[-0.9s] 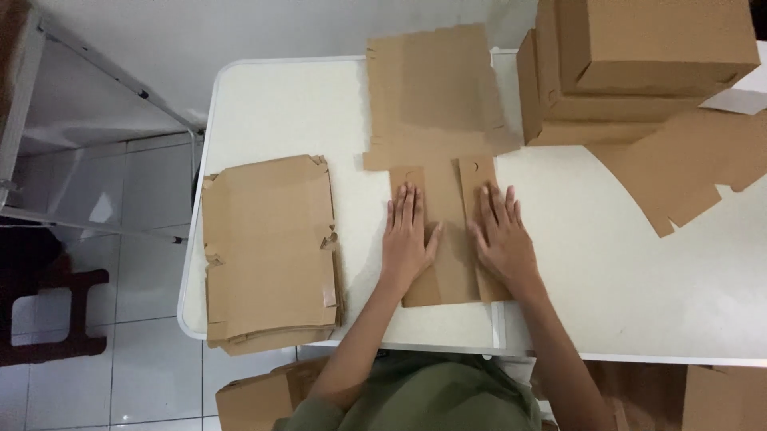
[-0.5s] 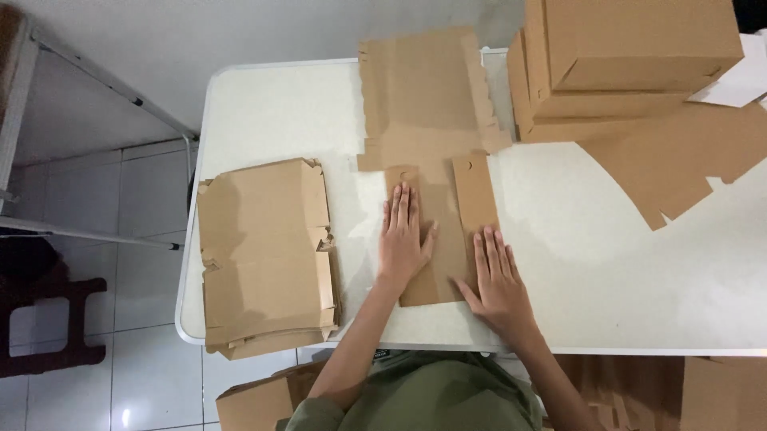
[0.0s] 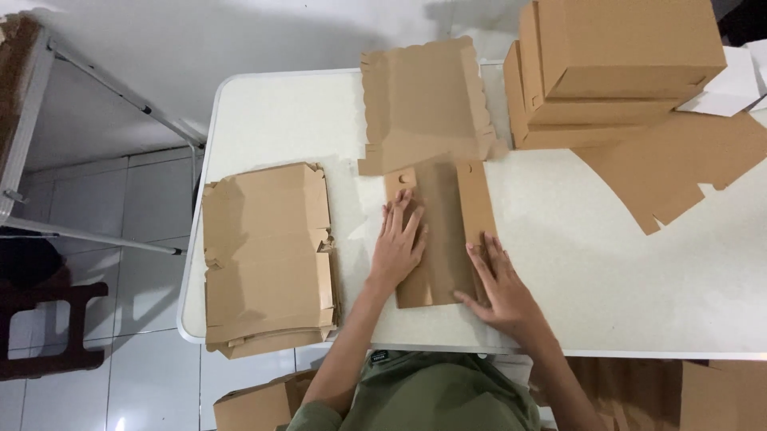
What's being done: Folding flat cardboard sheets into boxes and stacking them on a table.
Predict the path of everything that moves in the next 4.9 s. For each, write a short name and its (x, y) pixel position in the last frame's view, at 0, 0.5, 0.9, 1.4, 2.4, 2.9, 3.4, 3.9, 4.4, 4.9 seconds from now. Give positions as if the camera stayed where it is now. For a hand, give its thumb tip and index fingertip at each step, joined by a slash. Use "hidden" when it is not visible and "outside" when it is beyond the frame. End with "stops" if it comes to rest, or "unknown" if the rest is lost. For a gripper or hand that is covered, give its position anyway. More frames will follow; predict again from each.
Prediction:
left hand: (427, 230)/(424, 204) (379, 240)/(390, 218) (379, 252)/(388, 234) (393, 186)/(351, 156) (415, 180)/(396, 151) (417, 180)/(394, 151) (417, 181)/(393, 151) (444, 239)/(428, 203) (415, 207)/(389, 179) (408, 198)/(388, 175)
right hand: (457, 294)/(467, 242) (510, 275)/(510, 249) (525, 277)/(512, 255) (475, 186)/(505, 161) (445, 167)/(456, 140) (439, 173)/(457, 137) (441, 198)/(460, 161) (441, 204)/(459, 168) (444, 211)/(457, 176) (452, 188)/(455, 162)

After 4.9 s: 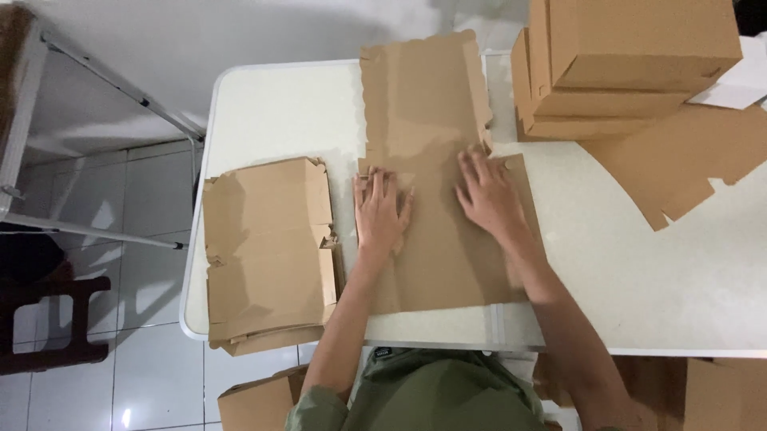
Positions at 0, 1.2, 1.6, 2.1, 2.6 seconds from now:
flat brown cardboard box blank with scalloped edges: (437, 172) (446, 183) (448, 188) stops
left hand: (411, 195)/(392, 171) (432, 208)/(417, 191) (420, 239)/(408, 204) (421, 344)/(409, 272) (414, 306)/(410, 271)
right hand: (457, 186)/(461, 158) (459, 206)/(461, 181) (474, 237)/(475, 205) (501, 344)/(503, 276) (525, 273)/(523, 272)

